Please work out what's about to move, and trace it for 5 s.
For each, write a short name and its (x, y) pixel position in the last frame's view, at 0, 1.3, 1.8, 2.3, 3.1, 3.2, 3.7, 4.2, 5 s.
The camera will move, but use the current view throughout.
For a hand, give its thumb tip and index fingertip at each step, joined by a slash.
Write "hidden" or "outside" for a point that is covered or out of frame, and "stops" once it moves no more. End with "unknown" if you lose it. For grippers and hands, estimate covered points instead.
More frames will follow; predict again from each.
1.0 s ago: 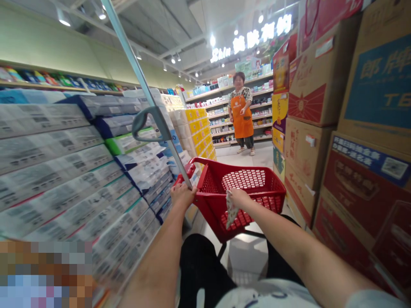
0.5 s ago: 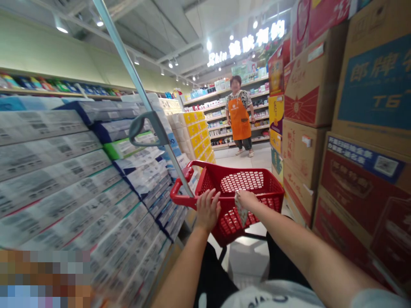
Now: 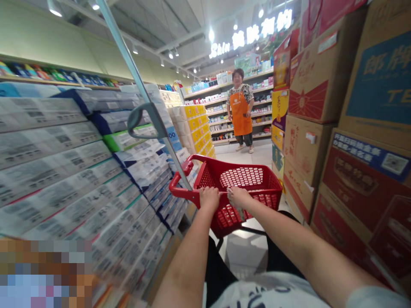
beige cleaning rag: (235, 203) (243, 192) (244, 197) (244, 202) (243, 202) (243, 202) (242, 201) (242, 202) (232, 192)
right hand: (230, 194)/(232, 195) (236, 176)/(237, 178) unknown

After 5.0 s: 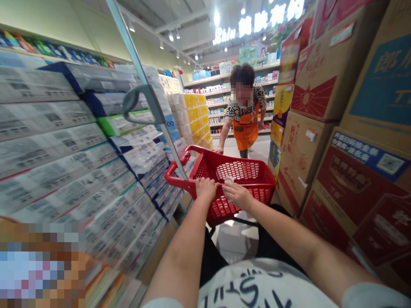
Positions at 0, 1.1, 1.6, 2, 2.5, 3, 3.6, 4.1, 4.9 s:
beige cleaning rag: (229, 183) (235, 198) (239, 197) (238, 194) (237, 191) (241, 191) (245, 190) (242, 193) (230, 190)
right hand: (231, 198)/(225, 197) (235, 205)/(233, 203) (241, 204)/(237, 201) unknown

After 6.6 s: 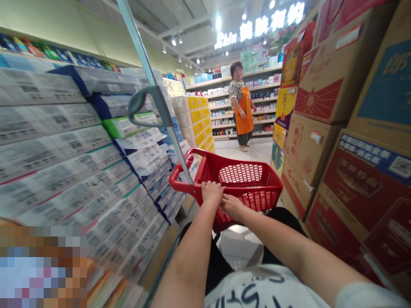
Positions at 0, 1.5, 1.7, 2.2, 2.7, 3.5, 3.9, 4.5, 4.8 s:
beige cleaning rag: (223, 204) (239, 202) (244, 203) (244, 199) (254, 206) (255, 201) (256, 206) (250, 202) (248, 200)
right hand: (223, 210)/(219, 206) (240, 204)/(239, 204) (242, 201)/(241, 202) (247, 202)/(244, 199) (253, 202)/(250, 199) (260, 198)/(257, 196) (261, 196)/(259, 193) unknown

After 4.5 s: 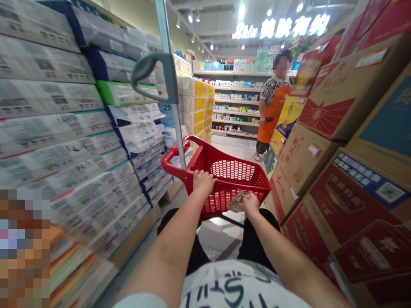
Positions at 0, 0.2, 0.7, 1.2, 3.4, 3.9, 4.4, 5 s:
beige cleaning rag: (237, 201) (236, 199) (227, 196) (220, 201) (225, 194) (229, 195) (231, 203) (226, 195)

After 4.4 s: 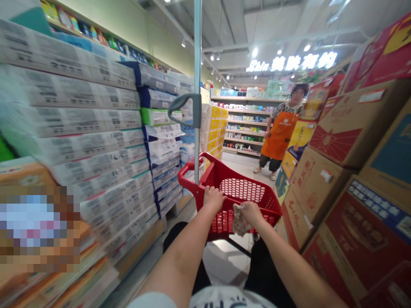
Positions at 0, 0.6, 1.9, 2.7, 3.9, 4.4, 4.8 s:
red plastic shopping cart: (231, 198) (230, 198) (230, 195) (230, 194) (228, 190) (225, 190) (223, 190)
beige cleaning rag: (240, 220) (235, 211) hidden (252, 214) (238, 210) (239, 213) (237, 217)

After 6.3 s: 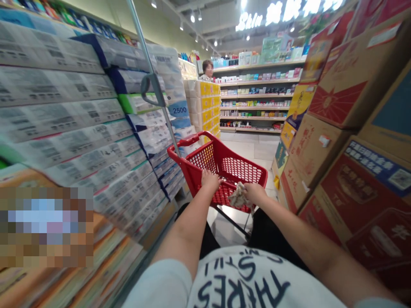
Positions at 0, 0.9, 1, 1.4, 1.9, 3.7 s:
beige cleaning rag: (239, 196) (237, 197) (233, 199) (238, 184) (235, 191) (233, 192)
right hand: (244, 190)/(244, 191) (239, 186)/(236, 187) (234, 187)/(230, 187) (242, 179)/(235, 176) (239, 191)/(233, 189) (234, 191)/(235, 188)

